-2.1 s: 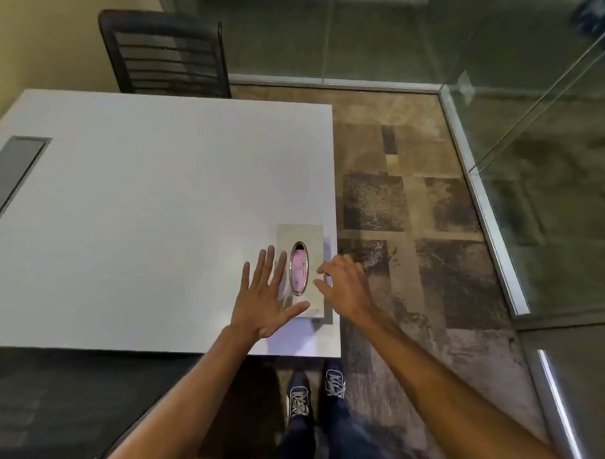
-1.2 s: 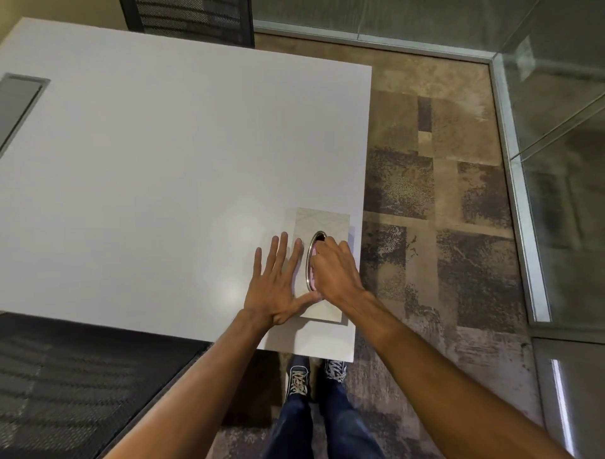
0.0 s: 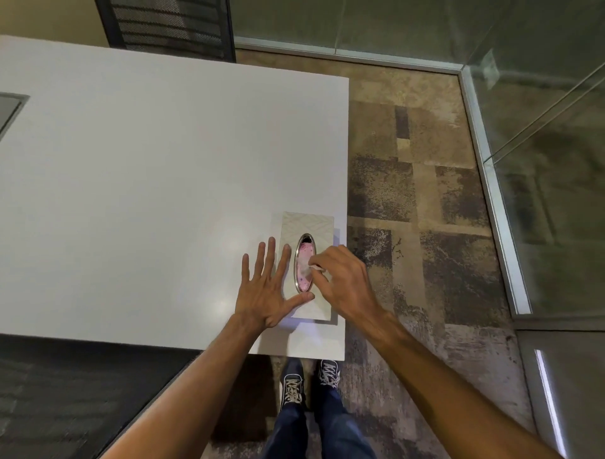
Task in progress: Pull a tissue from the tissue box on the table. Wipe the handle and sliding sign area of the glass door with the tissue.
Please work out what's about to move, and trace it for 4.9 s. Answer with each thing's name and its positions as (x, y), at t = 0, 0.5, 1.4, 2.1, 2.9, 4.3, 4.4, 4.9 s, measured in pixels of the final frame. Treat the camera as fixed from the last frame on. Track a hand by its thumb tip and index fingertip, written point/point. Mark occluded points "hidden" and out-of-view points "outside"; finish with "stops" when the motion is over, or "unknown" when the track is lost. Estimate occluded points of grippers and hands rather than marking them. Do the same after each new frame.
white tissue: (308, 272) (359, 278) outside outside outside outside outside outside
left hand: (310, 292)/(284, 245) (329, 293)/(304, 235) outside outside outside outside outside outside
right hand: (316, 267)/(314, 266) (383, 258)/(389, 257) outside outside outside outside outside outside

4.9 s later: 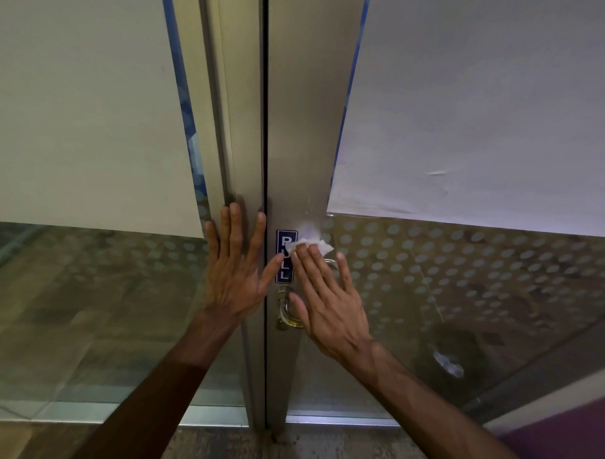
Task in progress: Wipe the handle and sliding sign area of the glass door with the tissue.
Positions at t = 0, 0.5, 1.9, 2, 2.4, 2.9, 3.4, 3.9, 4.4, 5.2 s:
white tissue: (309, 248) (313, 235) (312, 259) (313, 248) (307, 264) (311, 267) (311, 241) (316, 226) (308, 251) (295, 298)
left hand: (282, 252)/(257, 211) (282, 253)/(255, 212) (276, 248)/(253, 209) (277, 247)/(252, 209) (273, 245)/(248, 206) (270, 244)/(247, 206) (271, 243)/(248, 207) (272, 243)/(248, 207) (273, 244)/(249, 206) (271, 260)/(250, 223)
right hand: (296, 290)/(302, 250) (293, 277)/(303, 238) (286, 300)/(300, 263) (286, 288)/(302, 250) (281, 305)/(295, 267) (278, 306)/(301, 270) (285, 283)/(300, 245) (289, 270)/(305, 231) (323, 282)/(301, 257) (298, 310)/(292, 303)

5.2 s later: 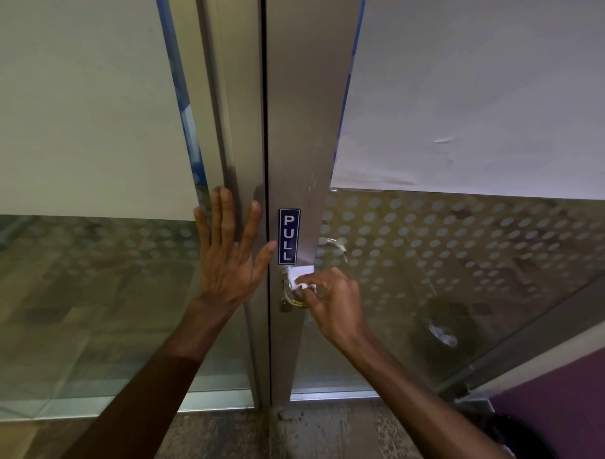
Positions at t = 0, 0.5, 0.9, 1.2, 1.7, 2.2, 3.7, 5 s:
white tissue: (300, 277) (282, 280) (280, 287) (296, 297) (336, 292) (349, 281) (289, 283) (349, 286)
right hand: (304, 289)/(298, 282) (278, 295)/(283, 286) (290, 314)/(284, 308) (306, 309)/(301, 314) (346, 304)/(341, 292) (348, 288)/(354, 277) (300, 291)/(293, 284) (345, 286)/(349, 277)

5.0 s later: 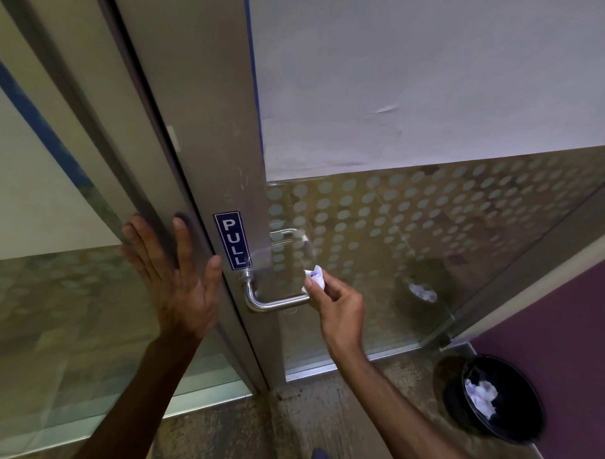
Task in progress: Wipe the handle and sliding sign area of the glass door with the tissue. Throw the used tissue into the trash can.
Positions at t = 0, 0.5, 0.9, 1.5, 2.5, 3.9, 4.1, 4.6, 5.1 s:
white tissue: (314, 279) (304, 298) (264, 314) (246, 333) (402, 392) outside outside (603, 405) (545, 409)
left hand: (215, 251)/(175, 218) (216, 252)/(175, 218) (215, 256)/(174, 221) (215, 296)/(192, 247) (392, 384)/(397, 380) outside outside (604, 385)/(570, 363) (548, 396)/(518, 368)
right hand: (309, 280)/(312, 269) (302, 292)/(296, 293) (261, 305)/(256, 308) (247, 329)/(255, 314) (419, 407)/(408, 391) outside outside outside (550, 410)/(549, 407)

